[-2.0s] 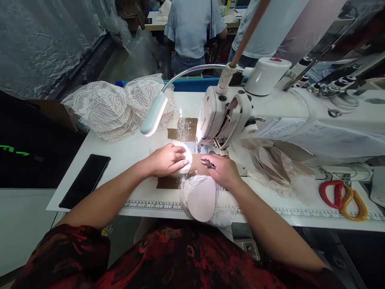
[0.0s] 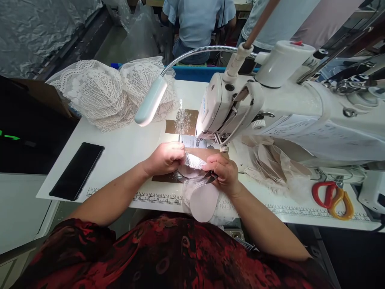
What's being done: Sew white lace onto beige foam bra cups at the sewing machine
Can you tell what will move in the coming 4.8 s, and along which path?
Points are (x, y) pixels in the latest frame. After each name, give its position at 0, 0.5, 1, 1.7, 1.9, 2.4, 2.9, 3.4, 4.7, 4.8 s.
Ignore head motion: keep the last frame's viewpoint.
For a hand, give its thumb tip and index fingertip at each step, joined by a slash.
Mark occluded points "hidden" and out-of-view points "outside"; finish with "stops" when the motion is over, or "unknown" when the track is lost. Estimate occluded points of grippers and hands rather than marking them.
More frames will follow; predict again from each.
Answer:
foam bra cup with white lace: (192, 166) (192, 166) (193, 163) (190, 165) (189, 168) (188, 168) (189, 169) (190, 169) (189, 159) (189, 159)
small black thread snips: (211, 177) (210, 181) (210, 176) (213, 164) (208, 163) (211, 160) (212, 161) (213, 161) (214, 157) (214, 156)
left hand: (178, 158)/(179, 166) (181, 159)/(179, 167) (182, 157)/(179, 163) (192, 166)/(190, 166) (192, 170)/(190, 168) (188, 164)/(180, 166) (186, 161)/(182, 166) (186, 162)/(182, 165) (186, 146)/(177, 154) (186, 146)/(178, 155)
right hand: (205, 168)/(201, 171) (204, 170)/(201, 174) (206, 168)/(201, 169) (203, 163)/(199, 167) (195, 165)/(195, 156) (199, 162)/(203, 166) (197, 163)/(198, 161) (200, 161)/(201, 168) (204, 156)/(205, 161) (205, 155)/(205, 161)

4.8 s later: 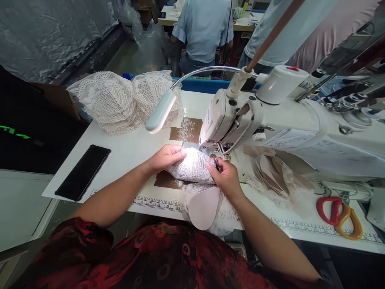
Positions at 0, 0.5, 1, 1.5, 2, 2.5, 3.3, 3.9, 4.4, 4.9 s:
foam bra cup with white lace: (192, 165) (189, 159) (186, 157) (186, 164) (187, 171) (188, 173) (190, 172) (198, 175) (188, 187) (193, 173)
small black thread snips: (217, 165) (216, 166) (215, 166) (215, 170) (212, 171) (211, 169) (213, 167) (214, 168) (209, 173) (208, 168)
left hand: (189, 153)/(182, 161) (181, 143)/(181, 149) (178, 142)/(179, 146) (187, 161)/(187, 157) (191, 169)/(190, 165) (194, 170)/(194, 166) (193, 162)/(191, 164) (199, 189)/(212, 178) (195, 172)/(197, 167) (195, 163)/(187, 160)
right hand: (207, 163)/(208, 168) (205, 165)/(213, 172) (206, 165)/(204, 164) (204, 167)/(208, 170) (204, 169)/(202, 160) (202, 168)/(201, 167) (204, 166)/(206, 169) (206, 172)/(200, 175) (197, 177)/(195, 177) (208, 172)/(201, 158)

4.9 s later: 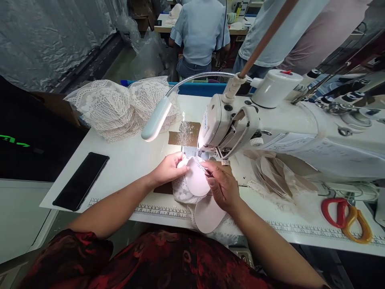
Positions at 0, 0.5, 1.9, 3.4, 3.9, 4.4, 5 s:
foam bra cup with white lace: (192, 179) (193, 185) (192, 183) (195, 189) stops
left hand: (194, 169)/(186, 165) (196, 167)/(198, 170) (195, 165)/(200, 164) (202, 174)/(199, 179) (197, 172)/(189, 176) (197, 173)/(190, 179) (198, 174)/(186, 178)
right hand: (207, 177)/(200, 163) (200, 174)/(198, 160) (203, 172)/(200, 159) (201, 171)/(202, 171) (207, 169)/(206, 169) (201, 173)/(201, 174) (206, 173)/(206, 172)

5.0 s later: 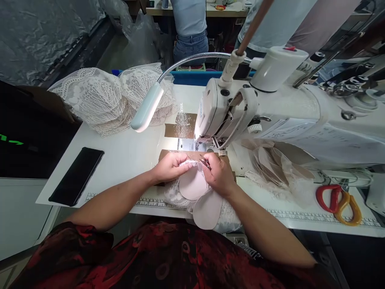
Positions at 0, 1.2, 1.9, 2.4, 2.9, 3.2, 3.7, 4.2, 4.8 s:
small black thread snips: (206, 163) (201, 164) (198, 171) (204, 164) (204, 160) (207, 164) (199, 169) (211, 161) (206, 164)
left hand: (194, 166)/(183, 171) (192, 160)/(196, 161) (194, 162)/(193, 166) (195, 164)/(189, 169) (196, 169)/(185, 173) (194, 166)/(184, 170) (193, 168)/(186, 172) (192, 164)/(184, 169) (191, 163)/(184, 164)
right hand: (203, 164)/(203, 164) (200, 165)/(195, 152) (195, 178)/(185, 167) (195, 165)/(198, 164) (201, 162)/(199, 161) (198, 163)/(200, 164) (202, 168)/(196, 168) (205, 159)/(204, 163) (199, 162)/(201, 166)

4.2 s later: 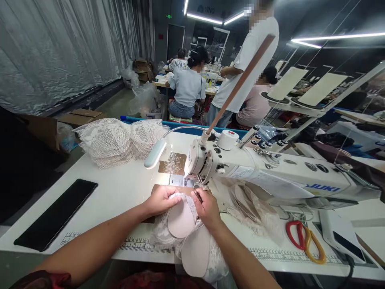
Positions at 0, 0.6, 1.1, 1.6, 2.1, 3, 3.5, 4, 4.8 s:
foam bra cup with white lace: (177, 218) (178, 214) (176, 214) (179, 213) (180, 215) (180, 204) (178, 209) (181, 209) (180, 206)
left hand: (183, 197)/(176, 202) (182, 197)/(175, 198) (181, 190)/(181, 198) (184, 200)/(183, 202) (178, 200)/(175, 203) (182, 199)/(180, 191) (182, 202)/(176, 199) (180, 192)/(175, 195) (176, 188)/(172, 191)
right hand: (194, 194)/(192, 197) (188, 196)/(190, 200) (184, 199)/(186, 204) (185, 201)/(189, 209) (190, 197)/(190, 202) (187, 203)/(188, 203) (187, 201)/(186, 196) (188, 200)/(191, 204) (190, 201)/(196, 206)

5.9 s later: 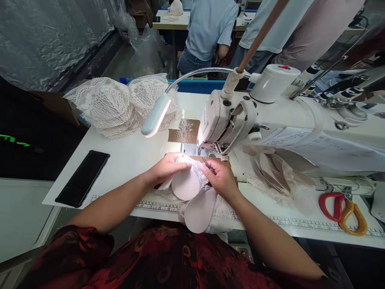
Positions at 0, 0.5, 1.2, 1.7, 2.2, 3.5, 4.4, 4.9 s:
small black thread snips: (209, 167) (203, 170) (202, 167) (202, 168) (202, 168) (194, 181) (207, 168) (207, 169)
left hand: (194, 165)/(193, 164) (193, 161)/(193, 164) (193, 162)/(199, 162) (194, 163)/(197, 167) (194, 162)/(195, 165) (195, 163)/(193, 168) (198, 171)/(196, 174) (197, 173)/(199, 171)
right hand: (201, 167)/(201, 172) (201, 173)/(197, 158) (201, 169)/(198, 157) (201, 169)/(198, 156) (201, 172)/(196, 160) (196, 184)/(189, 170) (205, 170)/(204, 168) (199, 168)/(201, 170)

